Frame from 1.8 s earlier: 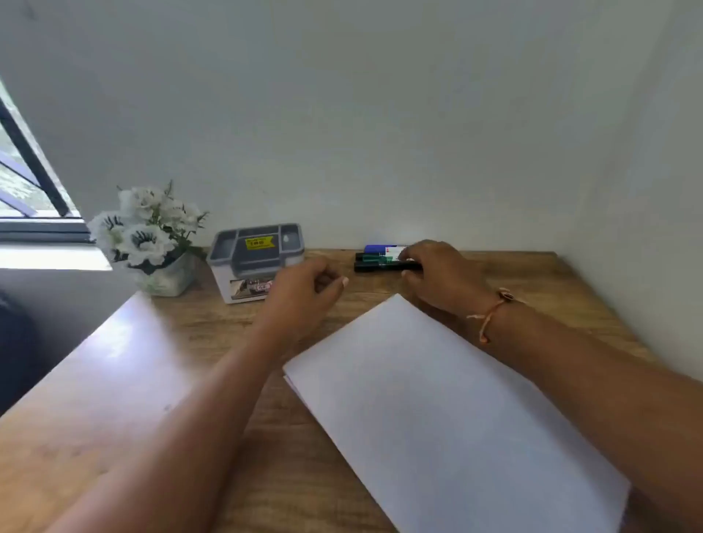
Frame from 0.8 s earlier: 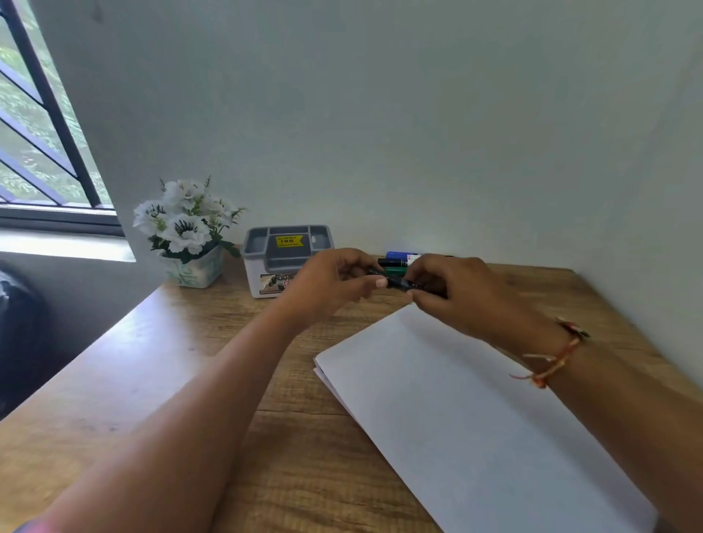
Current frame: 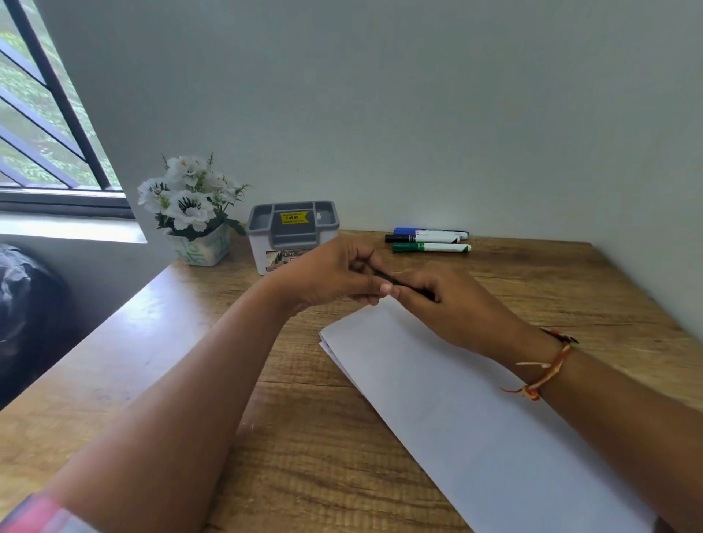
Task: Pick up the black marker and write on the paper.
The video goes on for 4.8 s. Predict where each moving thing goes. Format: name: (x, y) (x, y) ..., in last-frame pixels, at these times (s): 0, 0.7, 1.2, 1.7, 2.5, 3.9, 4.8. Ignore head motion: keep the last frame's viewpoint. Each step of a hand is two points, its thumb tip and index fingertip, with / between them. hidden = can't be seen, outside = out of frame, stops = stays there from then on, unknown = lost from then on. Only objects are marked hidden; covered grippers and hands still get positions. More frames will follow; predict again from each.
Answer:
all-black marker: (404, 286) (415, 284) (421, 346) (411, 288) (393, 306) (402, 302) (405, 298)
cap of the all-black marker: (372, 270) (322, 299) (335, 296) stops
stack of white paper: (478, 418) (473, 417) (500, 397) (480, 376) stops
left hand: (387, 289)/(389, 282) (336, 335)/(334, 326) (350, 327)/(352, 317) (344, 323)/(350, 315) stops
right hand: (391, 286)/(388, 301) (383, 301)/(375, 302) (375, 354)/(375, 325) (367, 299)/(362, 309) (354, 314)/(360, 319) (363, 314)/(368, 318) (368, 310)/(371, 314)

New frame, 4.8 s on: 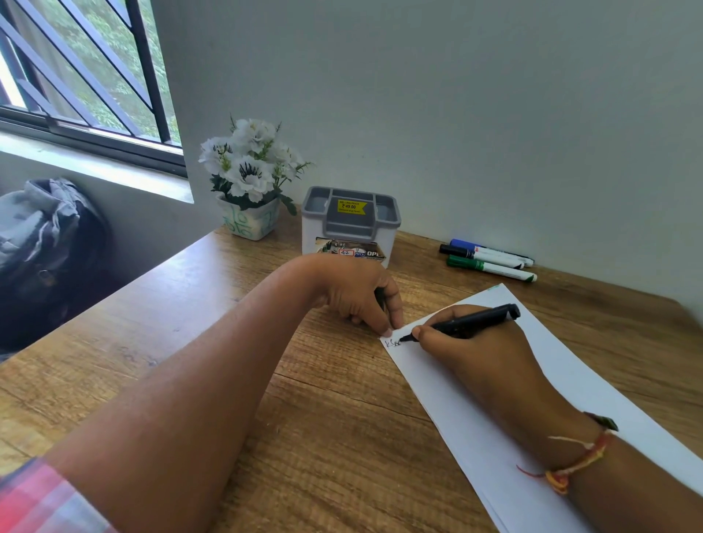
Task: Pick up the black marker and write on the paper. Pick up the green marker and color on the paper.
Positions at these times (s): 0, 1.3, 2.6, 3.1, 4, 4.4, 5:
all-black marker: (467, 322) (478, 323) (511, 287) (492, 283) (347, 178) (337, 186) (380, 218)
cap of the all-black marker: (380, 297) (381, 296) (419, 258) (433, 265) (308, 152) (335, 182) hidden
left hand: (384, 331)/(395, 326) (385, 332)/(394, 325) (418, 259)/(427, 258) (431, 270)/(441, 265) (320, 153)/(321, 149) (345, 189)/(340, 173) (420, 200)/(407, 189)
right hand: (421, 325)/(423, 331) (426, 331)/(424, 333) (490, 273)/(470, 264) (484, 271)/(462, 265) (493, 261)/(474, 253) (452, 286)/(446, 268) (456, 287)/(458, 267)

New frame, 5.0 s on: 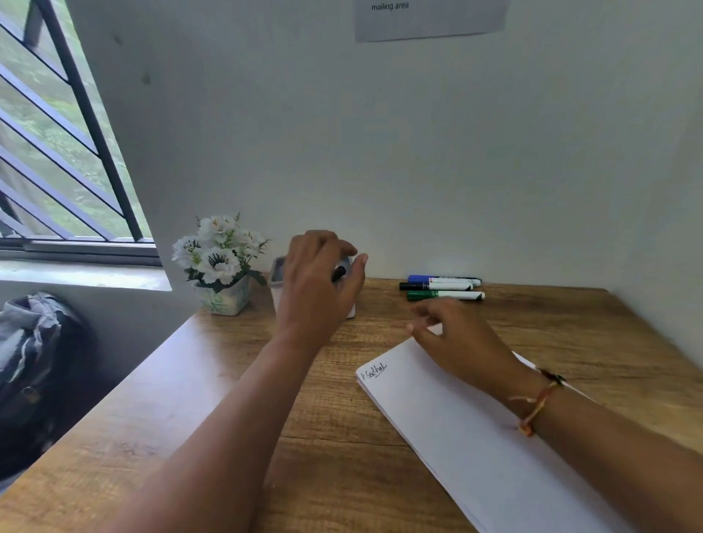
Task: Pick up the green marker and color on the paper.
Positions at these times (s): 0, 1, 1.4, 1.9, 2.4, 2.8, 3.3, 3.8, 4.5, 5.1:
green and white marker: (445, 295) (422, 288) (417, 321) (427, 328) (436, 311) (439, 321) (427, 338) (430, 339) stops
green marker cap: (418, 295) (390, 284) (386, 293) (382, 303) (361, 337) (361, 339) (363, 339) stops
left hand: (360, 259)/(348, 251) (393, 289)/(388, 283) (400, 304)/(393, 325) (382, 304)/(379, 301) (386, 355)/(389, 353) stops
right hand: (410, 321)/(409, 303) (408, 292)/(399, 282) (399, 317)/(390, 319) (425, 310)/(402, 296) (410, 324)/(402, 323) (406, 332)/(402, 349) (396, 355)/(395, 352) (400, 355)/(399, 352) (401, 352)/(401, 350) (403, 351)/(404, 349)

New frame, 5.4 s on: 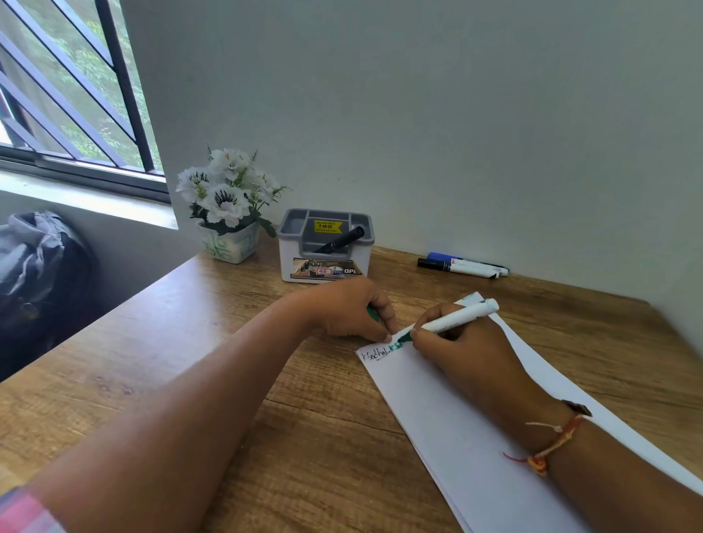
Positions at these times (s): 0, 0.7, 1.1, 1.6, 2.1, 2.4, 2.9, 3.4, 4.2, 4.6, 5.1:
green and white marker: (450, 321) (461, 316) (461, 318) (462, 317) (459, 320) (475, 311) (482, 304) (473, 295) (479, 281) (340, 174) (314, 217)
green marker cap: (375, 313) (375, 313) (374, 313) (374, 314) (373, 313) (374, 314) (382, 275) (394, 274) (431, 264) (308, 175) (305, 202)
left hand: (389, 335)/(399, 331) (389, 335)/(398, 331) (389, 336)/(399, 331) (390, 335)/(399, 331) (390, 336)/(400, 332) (392, 337)/(402, 332) (385, 261)/(387, 274) (398, 254)/(400, 280) (427, 253)/(433, 265) (322, 170)/(306, 170) (319, 201)/(306, 192)
right hand: (416, 331)/(417, 328) (423, 328)/(421, 327) (423, 328)/(425, 329) (427, 329)/(428, 330) (424, 328)/(425, 330) (437, 316)/(436, 320) (458, 286)/(446, 289) (452, 281)/(441, 277) (464, 265)/(441, 263) (442, 280)/(436, 273) (427, 298)/(423, 288)

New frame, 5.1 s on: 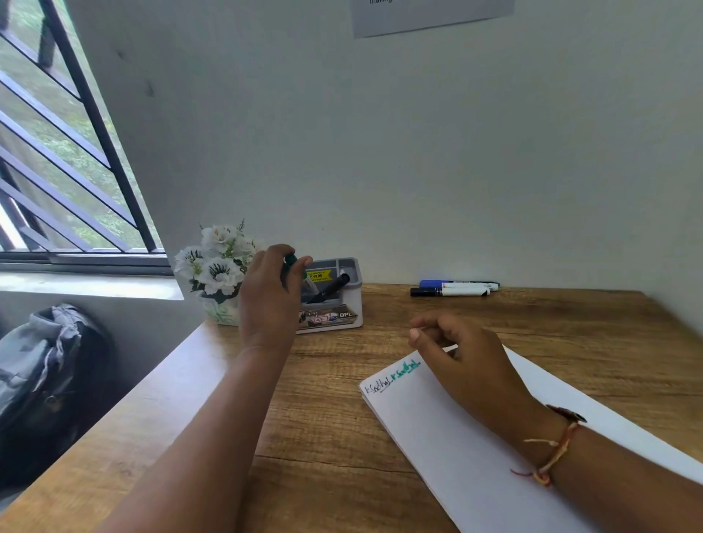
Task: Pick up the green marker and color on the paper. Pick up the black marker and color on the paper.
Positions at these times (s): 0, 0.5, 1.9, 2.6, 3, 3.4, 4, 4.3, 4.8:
black and white marker: (450, 291) (450, 291) (422, 300) (433, 320) (435, 320) (460, 345) (464, 305) (459, 320) (455, 324)
green marker cap: (290, 262) hidden (307, 272) stops
black cap of the white marker: (423, 292) (423, 292) (389, 291) (387, 295) (385, 298) (384, 300) (381, 348) stops
left hand: (303, 258)/(291, 251) (345, 266)/(332, 252) (394, 296)/(380, 267) (410, 304)/(403, 324) (410, 302)/(407, 322) (378, 297)/(388, 296) (411, 374)/(412, 351) (410, 381)/(416, 350) (410, 380)/(419, 354)
right hand: (416, 331)/(412, 321) (411, 337)/(408, 322) (409, 305)/(412, 296) (410, 316)/(396, 317) (411, 313)/(396, 309) (441, 306)/(422, 300) (436, 314)/(426, 333) (432, 335)/(431, 349) (428, 341)/(428, 349)

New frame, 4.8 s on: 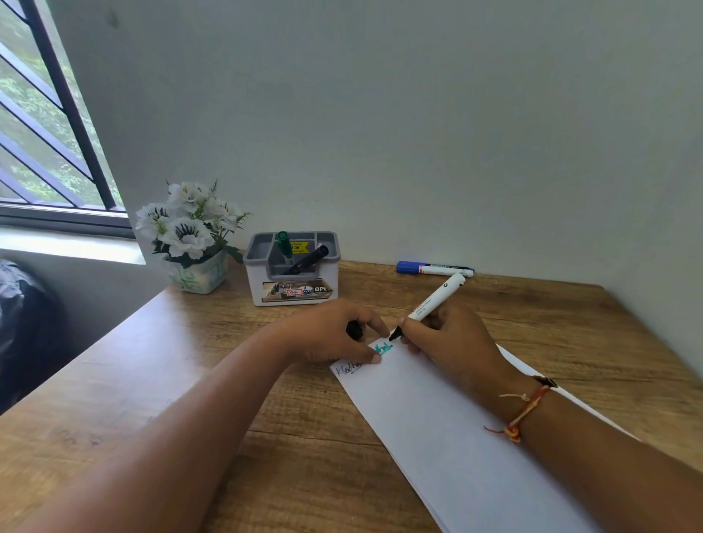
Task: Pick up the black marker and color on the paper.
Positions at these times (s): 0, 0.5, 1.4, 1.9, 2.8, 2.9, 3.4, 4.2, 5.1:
black and white marker: (431, 304) (429, 307) (435, 304) (437, 302) (441, 301) (441, 299) (444, 300) (456, 293) (439, 285)
black cap of the white marker: (355, 330) (356, 331) (355, 331) (355, 331) (355, 331) (355, 331) (355, 331) (354, 327) (363, 282)
left hand: (382, 357)/(393, 332) (381, 358)/(392, 333) (381, 356)/(392, 332) (381, 357)/(392, 332) (381, 356)/(391, 332) (381, 356)/(392, 332) (382, 355)/(392, 331) (380, 344)/(386, 316) (364, 258)/(371, 292)
right hand: (403, 319)/(402, 328) (402, 322)/(404, 330) (408, 321)/(409, 331) (410, 318)/(411, 327) (412, 316)/(418, 327) (413, 316)/(419, 327) (416, 314)/(420, 328) (428, 300)/(423, 314) (420, 273)/(397, 275)

